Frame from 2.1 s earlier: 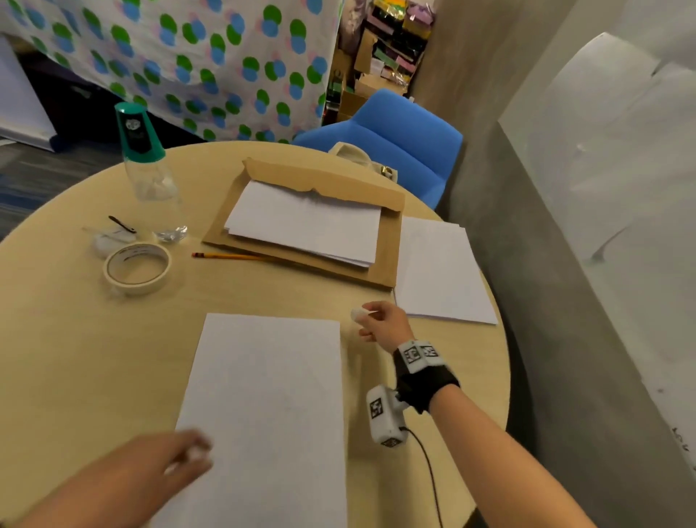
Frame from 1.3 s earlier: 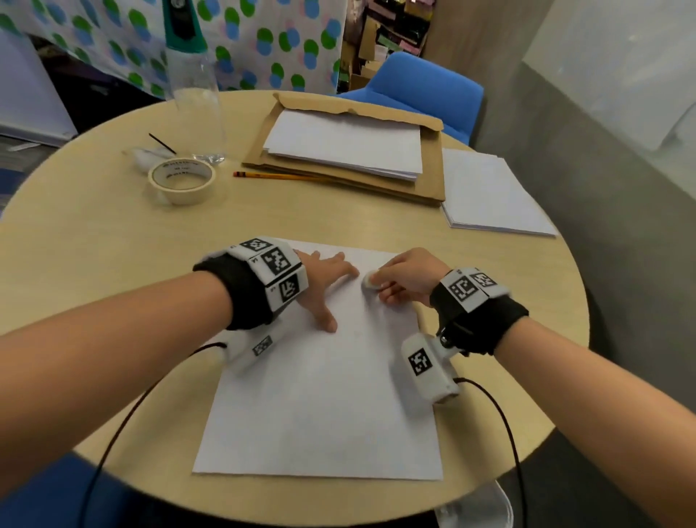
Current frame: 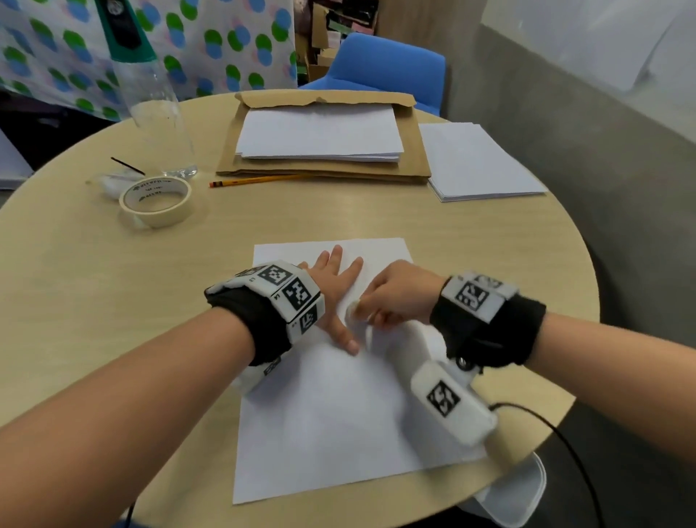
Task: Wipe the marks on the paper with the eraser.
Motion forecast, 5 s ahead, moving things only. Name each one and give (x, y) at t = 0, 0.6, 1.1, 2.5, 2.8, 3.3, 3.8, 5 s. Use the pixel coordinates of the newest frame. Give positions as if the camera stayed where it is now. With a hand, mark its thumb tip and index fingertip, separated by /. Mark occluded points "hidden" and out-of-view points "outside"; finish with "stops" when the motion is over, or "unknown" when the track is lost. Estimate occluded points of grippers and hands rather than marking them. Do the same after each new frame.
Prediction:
small white eraser: (353, 314) (361, 288) (363, 318) (376, 277) (375, 283) (376, 285) (373, 329) (371, 316)
left hand: (353, 351)/(359, 255) (355, 351)/(364, 256) (363, 346)/(369, 259) (359, 355)/(368, 260) (361, 354)/(370, 260) (361, 356)/(370, 260) (359, 359)/(370, 262) (368, 357)/(375, 261)
right hand: (354, 319)/(363, 319) (360, 295)/(367, 296) (362, 327)/(368, 325) (371, 285)/(375, 283) (371, 287)/(375, 284) (370, 291)/(375, 289) (369, 337)/(376, 333) (371, 323)/(373, 314)

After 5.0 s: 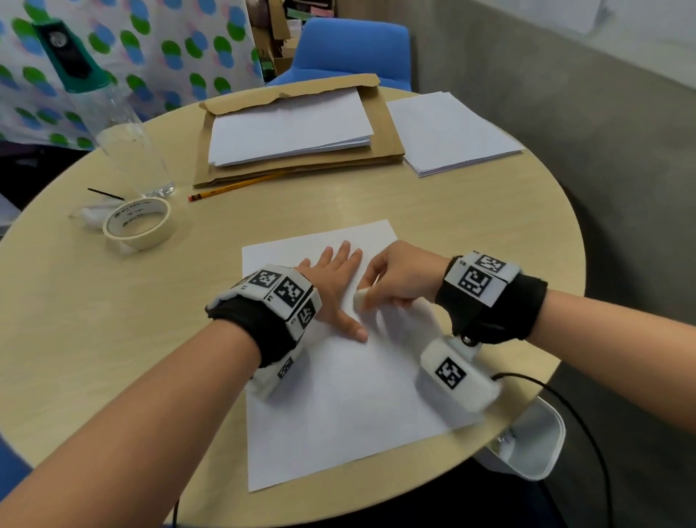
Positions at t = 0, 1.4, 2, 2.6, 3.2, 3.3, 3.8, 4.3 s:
small white eraser: (361, 300) (370, 277) (370, 283) (368, 281) (367, 290) (369, 289) (388, 263) (384, 280)
left hand: (365, 340)/(359, 247) (361, 346)/(359, 248) (361, 346)/(360, 248) (361, 346)/(359, 248) (361, 347)/(365, 250) (362, 346)/(369, 251) (366, 339)/(372, 255) (378, 330)/(377, 249)
right hand: (362, 307)/(362, 298) (369, 283)/(371, 276) (368, 290)/(369, 282) (364, 283)/(370, 279) (369, 287)/(371, 281) (370, 287)/(374, 284) (384, 263)/(388, 260) (378, 284)/(383, 279)

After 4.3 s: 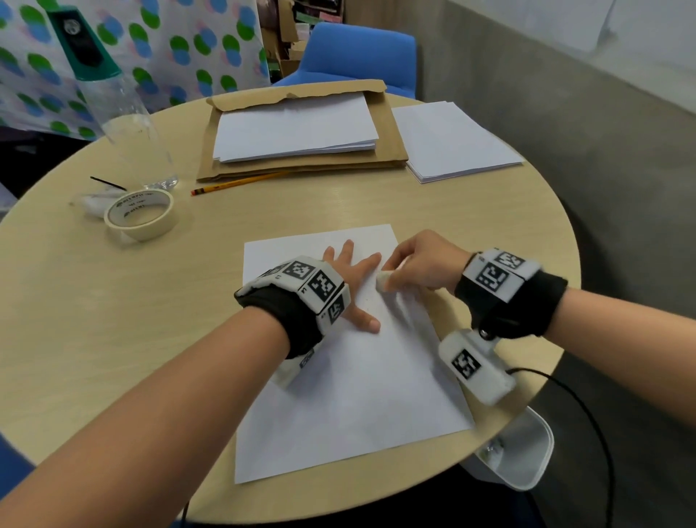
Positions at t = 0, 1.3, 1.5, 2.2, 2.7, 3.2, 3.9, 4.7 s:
small white eraser: (384, 282) (397, 306) (390, 265) (398, 297) (393, 280) (391, 274) (394, 297) (403, 319)
left hand: (375, 331)/(377, 251) (375, 333)/(378, 251) (382, 323)/(379, 251) (389, 335)/(381, 250) (387, 334)/(381, 250) (385, 346)/(382, 250) stops
right hand: (378, 285)/(383, 280) (395, 313)/(395, 303) (382, 268)/(385, 262) (394, 300)/(395, 293) (384, 284)/(388, 278) (382, 278)/(389, 271) (393, 299)/(392, 294) (396, 323)/(401, 318)

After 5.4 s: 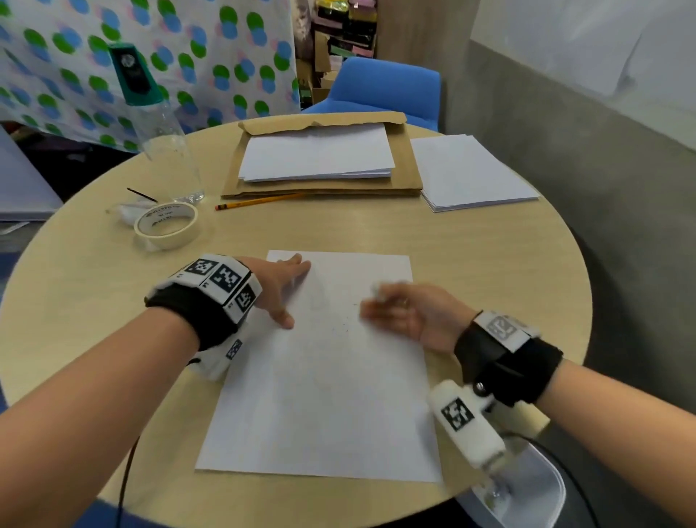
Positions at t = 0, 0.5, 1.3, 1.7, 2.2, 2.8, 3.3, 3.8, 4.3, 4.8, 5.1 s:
small white eraser: (377, 288) (373, 272) (346, 262) (358, 286) (373, 317) (372, 322) (373, 325) (377, 357) (373, 326) (377, 345) (383, 347)
left hand: (290, 326)/(306, 257) (268, 305)/(306, 262) (268, 305)/(306, 261) (274, 306)/(311, 261) (353, 373)/(374, 279) (351, 373)/(371, 279) (349, 374)/(371, 280) (348, 376)/(377, 285) (346, 377)/(383, 290) (358, 383)/(383, 288) (357, 384)/(382, 288)
right hand: (376, 291)/(374, 295) (369, 272)/(367, 279) (343, 261)/(342, 266) (428, 234)/(429, 237) (368, 323)/(380, 321) (370, 324)/(379, 324) (368, 331)/(376, 331) (376, 355)/(371, 351) (370, 326)/(359, 321) (380, 347)/(366, 345) (367, 346)/(346, 344)

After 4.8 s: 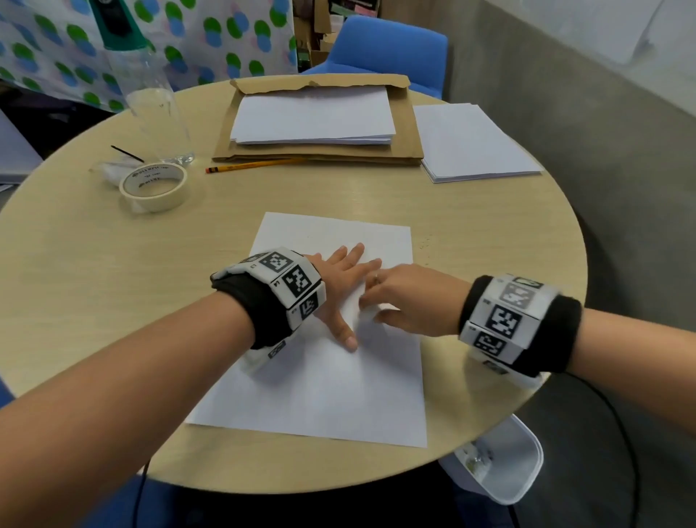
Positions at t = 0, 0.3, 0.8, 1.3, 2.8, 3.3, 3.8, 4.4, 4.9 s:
small white eraser: (370, 314) (376, 315) (388, 318) (410, 311) (335, 277) (464, 207) (371, 250) (370, 253) (357, 272)
single white paper sheet with faint marks: (324, 316) (324, 317) (323, 318) (325, 317) (324, 319) (327, 323) (376, 340) stops
left hand: (350, 351)/(378, 258) (349, 351)/(377, 258) (349, 349)/(377, 257) (350, 350)/(378, 255) (304, 272)/(352, 236) (300, 279)/(315, 221) (333, 304)/(336, 254) (341, 316)/(353, 240) (342, 318)/(352, 238)
right hand: (373, 315)/(359, 314) (360, 314)/(339, 312) (382, 312)/(362, 309) (403, 307)/(388, 303) (332, 272)/(322, 281) (460, 204)/(460, 207) (369, 252)/(370, 249) (364, 250)/(371, 249) (356, 276)/(360, 272)

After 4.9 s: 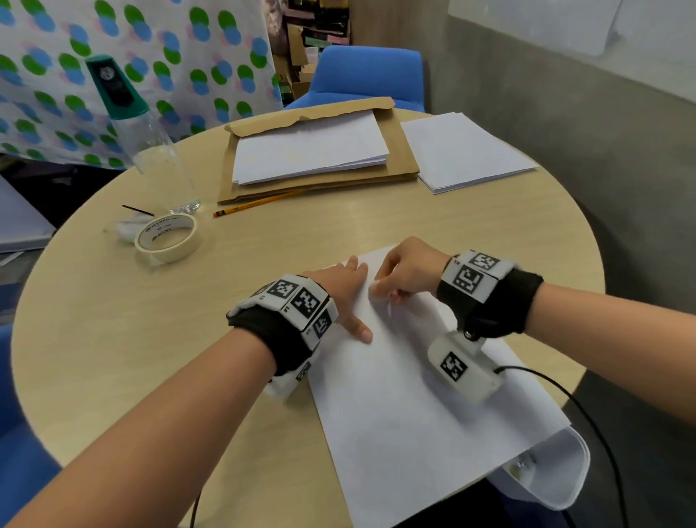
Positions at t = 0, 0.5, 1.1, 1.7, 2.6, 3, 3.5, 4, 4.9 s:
small white eraser: (375, 294) (379, 318) (388, 288) (390, 305) (378, 312) (372, 304) (375, 279) (373, 284) (369, 293)
left hand: (368, 342)/(364, 260) (370, 343)/(364, 259) (370, 342)/(376, 261) (372, 344)/(375, 261) (372, 344)/(372, 261) (372, 347)/(364, 262) (374, 346)/(366, 260) (373, 346)/(368, 261) (366, 356)/(366, 261)
right hand: (376, 298)/(379, 293) (375, 325)/(380, 320) (386, 292)/(393, 287) (389, 312)/(395, 309) (379, 314)/(386, 308) (370, 306)/(380, 302) (372, 281)/(379, 280) (362, 323)/(366, 319) (368, 297)/(374, 292)

